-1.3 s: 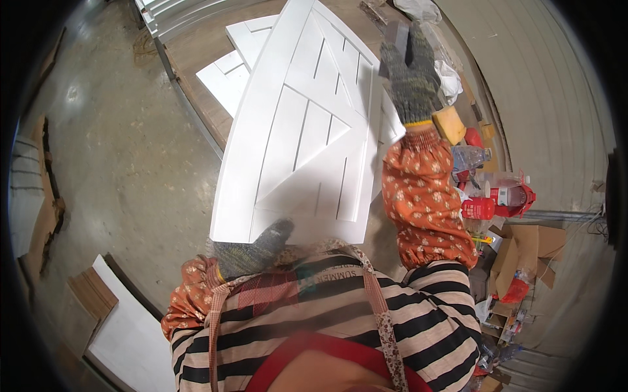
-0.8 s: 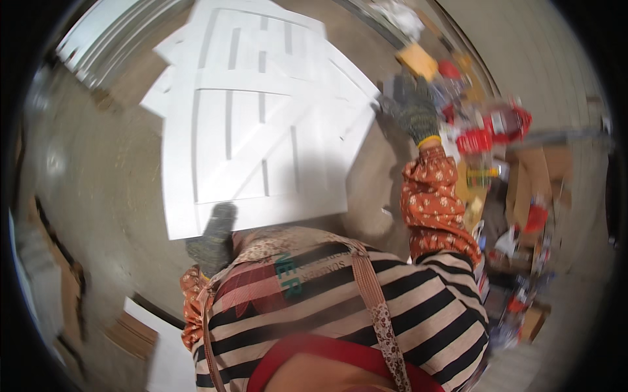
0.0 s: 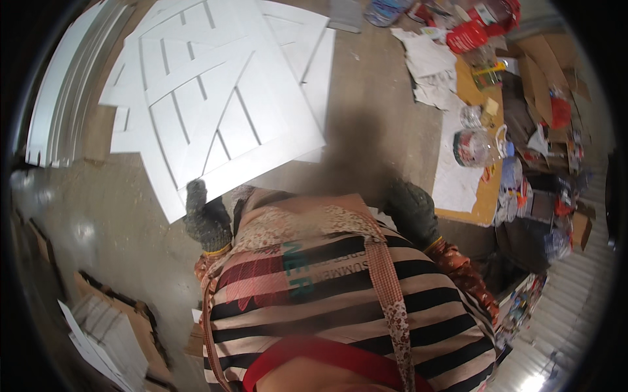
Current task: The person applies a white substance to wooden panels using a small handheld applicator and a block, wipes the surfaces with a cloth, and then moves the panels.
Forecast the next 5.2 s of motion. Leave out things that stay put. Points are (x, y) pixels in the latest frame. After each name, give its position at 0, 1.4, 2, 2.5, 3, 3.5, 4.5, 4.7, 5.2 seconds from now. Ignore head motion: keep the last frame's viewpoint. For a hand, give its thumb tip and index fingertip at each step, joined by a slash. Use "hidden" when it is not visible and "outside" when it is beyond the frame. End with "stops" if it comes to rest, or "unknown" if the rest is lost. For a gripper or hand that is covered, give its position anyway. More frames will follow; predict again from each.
white wooden cabinet door panel: (214, 83) (203, 93) (205, 93) (205, 93) (206, 92) stops
left hand: (200, 192)/(194, 183) (208, 176)/(181, 163) (214, 179)/(187, 165) (221, 179)/(182, 165) (218, 178)/(188, 166) stops
right hand: (393, 209)/(388, 193) (222, 52)/(225, 44) (224, 54)/(222, 46) (220, 54)/(219, 45) (222, 53)/(222, 46) (227, 50)/(228, 43) (225, 52)/(225, 44) (222, 54)/(223, 46) (221, 52)/(219, 44)

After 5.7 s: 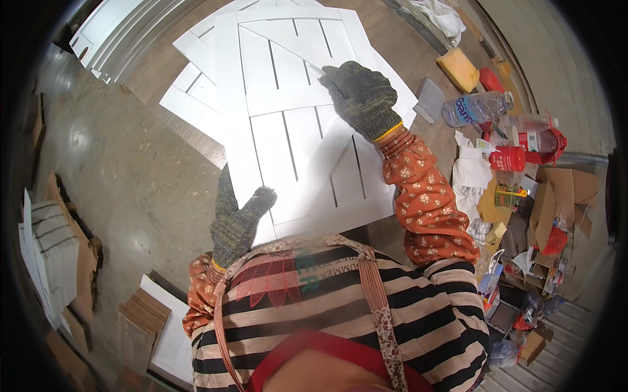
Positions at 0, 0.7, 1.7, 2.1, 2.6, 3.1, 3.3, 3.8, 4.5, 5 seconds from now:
white wooden cabinet door panel: (297, 109) (301, 106) (290, 97) (278, 93) (268, 93) (255, 85) (244, 88) (232, 122) (253, 101) (247, 96)
thin metal applicator blade: (317, 69) (378, 75) hidden hidden hidden hidden hidden hidden hidden hidden
left hand: (269, 196)/(239, 163) (257, 191)/(235, 160) (203, 199)/(202, 173) (191, 213)/(198, 191) (224, 204)/(227, 198) (184, 189)/(184, 174) (154, 182)/(160, 168) (137, 186)/(143, 176) (215, 205)/(223, 186) (218, 207)/(211, 193)
right hand: (325, 82)/(328, 74) (387, 96)/(384, 85) (446, 109)/(450, 107) (434, 132)/(452, 123) (282, 53)/(294, 48) (420, 59)/(420, 50) (427, 93)/(430, 83) (307, 50)/(311, 31) (453, 94)/(458, 84) (353, 85)/(366, 66)

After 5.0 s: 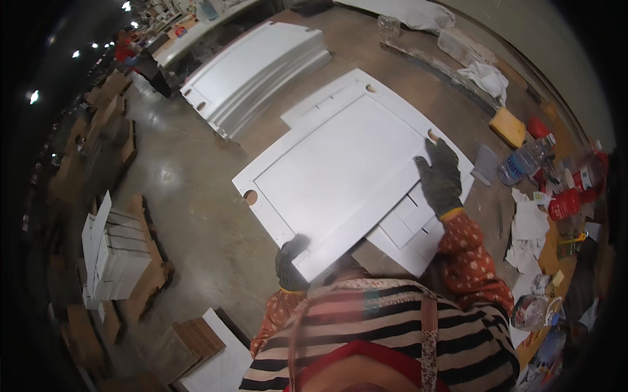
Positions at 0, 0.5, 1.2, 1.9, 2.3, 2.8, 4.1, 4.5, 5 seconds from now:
white wooden cabinet door panel: (339, 169) (241, 54) (232, 70) stops
white wooden cabinet door panel: (397, 201) (397, 201) (375, 149) (382, 191) (393, 190) (376, 215) (361, 190) (375, 186) (379, 185)
flat gray sanding block: (485, 165) (485, 165) (485, 165) (485, 165) (485, 165) (485, 165) (486, 168) (477, 177) (431, 194)
left hand: (308, 252)/(304, 241) (196, 114)/(194, 104) (212, 84)/(207, 77) (294, 193)/(289, 194) (285, 216)/(279, 204) (289, 253)/(281, 224) (278, 224)/(283, 220) (313, 223)/(310, 220) (322, 225)/(319, 223)
right hand: (419, 160)/(428, 142) (426, 164)/(436, 146) (435, 157)/(452, 142) (451, 176)/(470, 158) (486, 153)/(487, 144) (487, 203)/(477, 179) (475, 168)/(489, 157) (465, 187)/(471, 168) (416, 215)/(413, 198)

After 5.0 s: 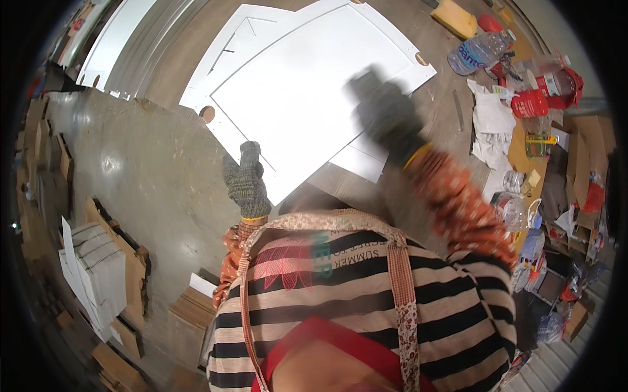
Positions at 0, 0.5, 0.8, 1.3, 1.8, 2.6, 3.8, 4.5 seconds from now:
white wooden cabinet door panel: (304, 88) (311, 90) (299, 87) (292, 80) (303, 69) (277, 76) (302, 79) (307, 74)
flat gray sanding block: (367, 83) (391, 68) (404, 61) (418, 53) (372, 18) hidden (354, 94) hidden
left hand: (249, 152)/(246, 150) (245, 148)/(244, 148) (250, 151)/(242, 151) (206, 133)/(188, 122) (349, 127)/(332, 92) (355, 127)/(322, 101) (296, 102)/(291, 89) (301, 104)/(297, 96)
right hand: (354, 111)/(347, 92) (306, 173)/(287, 158) (384, 80)/(383, 66) (417, 67)/(413, 47) (375, 46)/(364, 29) (389, 82)/(379, 56) (370, 108)/(352, 87) (356, 119)/(347, 96)

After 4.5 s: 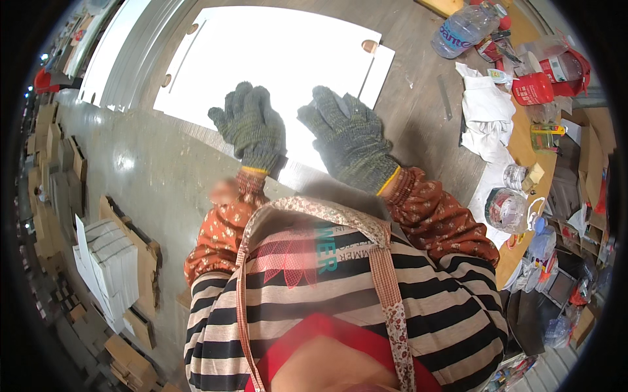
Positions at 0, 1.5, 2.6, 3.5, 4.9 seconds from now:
white wooden cabinet door panel: (275, 73) (306, 91) (294, 93) (294, 87) (308, 101)
flat gray sanding block: hidden (353, 131) (380, 105) hidden hidden
left hand: (269, 104)/(267, 96) (300, 139)/(300, 132) (245, 106)/(235, 82) (247, 109)/(242, 90) (242, 105)/(240, 87)
right hand: (327, 114)/(317, 92) (351, 146)/(349, 119) (381, 137)/(363, 116) (341, 50)/(330, 36) (384, 125)/(379, 105)

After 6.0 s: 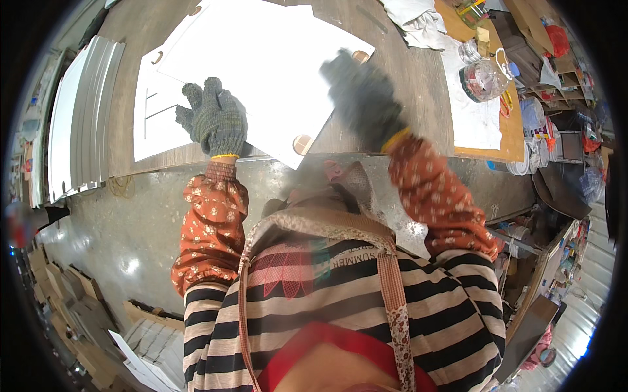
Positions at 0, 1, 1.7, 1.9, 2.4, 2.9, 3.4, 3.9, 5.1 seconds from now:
white wooden cabinet door panel: (260, 71) (239, 73) (242, 69) (231, 83) (238, 77) (239, 97) (245, 89) (249, 87) (251, 89)
flat gray sanding block: hidden hidden (331, 17) (319, 94) outside (292, 4) (319, 49) hidden hidden
left hand: (225, 95)/(215, 83) (231, 91)/(231, 85) (194, 98)/(173, 100) (175, 98)/(163, 99) (176, 88)/(165, 79) (182, 76)/(170, 77) (208, 46)/(185, 56) (218, 45)/(198, 48) (224, 44)/(205, 44)
right hand: (337, 94)/(328, 72) (312, 115)/(308, 99) (337, 40)/(323, 22) (333, 108)/(315, 96) (257, 3)/outside (295, 29)/(285, 14) (317, 73)/(304, 56) (268, 24)/(254, 17) (290, 27)/(274, 16)

